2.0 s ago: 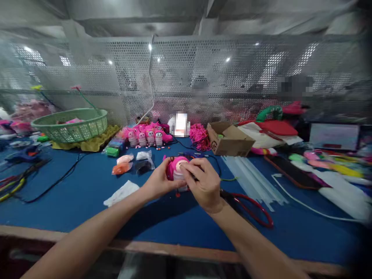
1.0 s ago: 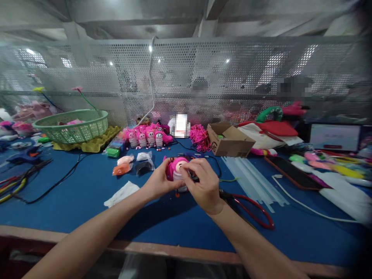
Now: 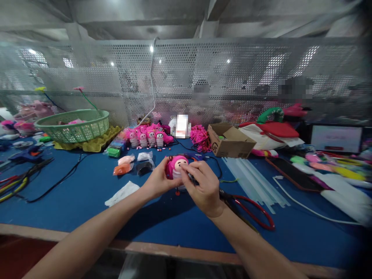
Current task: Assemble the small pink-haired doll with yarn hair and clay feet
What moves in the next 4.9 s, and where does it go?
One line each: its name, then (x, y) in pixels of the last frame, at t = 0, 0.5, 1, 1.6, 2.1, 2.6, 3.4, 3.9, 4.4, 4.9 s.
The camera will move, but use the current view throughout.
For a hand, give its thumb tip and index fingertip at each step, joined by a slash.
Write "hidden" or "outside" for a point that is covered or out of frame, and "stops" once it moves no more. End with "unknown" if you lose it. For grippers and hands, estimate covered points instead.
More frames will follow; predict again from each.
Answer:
pink-haired doll: (177, 171) (177, 171) (177, 167) (180, 167) (180, 168) (179, 168) (179, 169) (179, 168) (188, 163) (178, 168)
left hand: (187, 180)/(179, 164) (187, 180)/(179, 162) (181, 176)/(172, 156) (176, 164)/(171, 158) (177, 163)/(171, 163) (177, 163)/(171, 163) (176, 163)/(170, 163) (176, 163)/(170, 163) (167, 202)/(169, 199) (168, 199)/(171, 202)
right hand: (184, 172)/(179, 166) (187, 169)/(184, 162) (175, 174)/(176, 164) (178, 171)/(180, 164) (177, 172)/(179, 163) (176, 173)/(178, 164) (176, 172)/(177, 165) (176, 173)/(177, 165) (185, 165)/(187, 159) (175, 173)/(178, 167)

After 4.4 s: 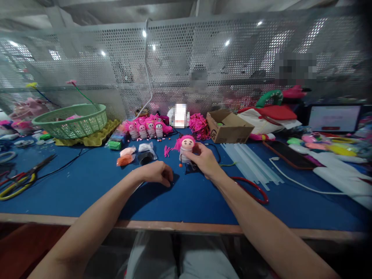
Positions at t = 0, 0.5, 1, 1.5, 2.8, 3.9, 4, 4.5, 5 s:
pink-haired doll: (187, 150) (178, 156) (179, 156) (175, 157) stops
left hand: (169, 186)/(171, 184) (169, 184)/(172, 186) (165, 187)/(168, 191) (165, 185)/(169, 187) (158, 160)/(160, 164) (180, 165)/(172, 154) stops
right hand: (184, 151)/(186, 147) (175, 161)/(178, 155) (176, 160)/(179, 155) (175, 164)/(175, 155) (180, 156)/(180, 148) (177, 156)/(178, 149) (177, 157)/(178, 149) (179, 156)/(179, 148) (180, 155)/(179, 148)

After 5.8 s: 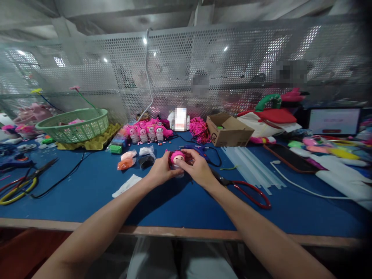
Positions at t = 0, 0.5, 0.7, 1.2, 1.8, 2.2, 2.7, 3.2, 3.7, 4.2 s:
left hand: (183, 171)/(174, 160) (183, 171)/(174, 160) (184, 172)/(175, 160) (182, 168)/(174, 157) (178, 169)/(171, 155) (179, 169)/(172, 155) (180, 171)/(172, 155) (148, 161)/(146, 157) (156, 172)/(160, 173) (158, 171)/(158, 173)
right hand: (178, 160)/(181, 151) (181, 157)/(182, 152) (180, 158)/(182, 152) (183, 155)/(183, 152) (182, 170)/(181, 166) (186, 168)/(185, 168) (184, 171)/(187, 169) (185, 167)/(187, 172) (183, 169)/(185, 174) (183, 169)/(186, 175)

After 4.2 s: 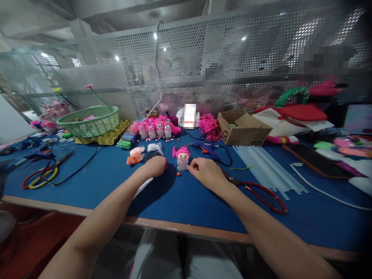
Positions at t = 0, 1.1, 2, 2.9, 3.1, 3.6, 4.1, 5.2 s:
left hand: (165, 167)/(165, 169) (162, 158)/(163, 159) (166, 164)/(164, 163) (161, 169)/(162, 170) (160, 165)/(161, 165) (61, 196)/(86, 185) (164, 147)/(161, 142) (162, 134)/(164, 139)
right hand: (190, 166)/(193, 172) (190, 166)/(192, 171) (190, 166)/(192, 172) (190, 165)/(192, 171) (190, 164)/(192, 170) (190, 165)/(192, 170) (191, 165)/(191, 170) (202, 127)/(200, 126)

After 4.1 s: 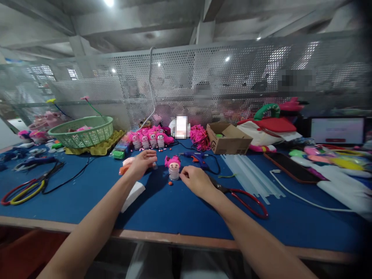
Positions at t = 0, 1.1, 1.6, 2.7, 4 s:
left hand: (158, 157)/(155, 152) (156, 145)/(158, 149) (169, 131)/(169, 135) (172, 94)/(175, 95) unknown
right hand: (184, 174)/(183, 179) (194, 137)/(192, 137) (202, 114)/(200, 115) (194, 138)/(195, 136) (200, 140)/(201, 139)

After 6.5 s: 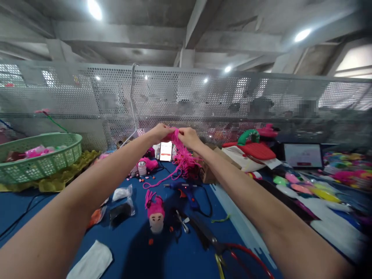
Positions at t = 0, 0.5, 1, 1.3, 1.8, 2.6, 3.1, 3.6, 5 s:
tangled pink yarn bundle: (185, 159) (186, 165) (185, 164) (178, 166) (183, 165) (183, 168) stops
length of pink yarn: (173, 137) (151, 125) (140, 129) (166, 158) (163, 165) (158, 178) (148, 172) (153, 170) hidden
large red and yellow scissors: (222, 251) (222, 251) (222, 251) (222, 251) (222, 251) (222, 251) (224, 255) (244, 244) (227, 236)
left hand: (179, 129)/(174, 133) (145, 104)/(149, 110) (151, 119)/(150, 123) (178, 144)/(172, 152) unknown
right hand: (177, 133)/(175, 137) (181, 144)/(178, 148) (175, 145)/(171, 148) (173, 146)/(169, 146) (181, 158)/(182, 156) (178, 153)/(176, 154) (233, 272)/(219, 237) (237, 254)/(220, 233) (220, 240)/(218, 221)

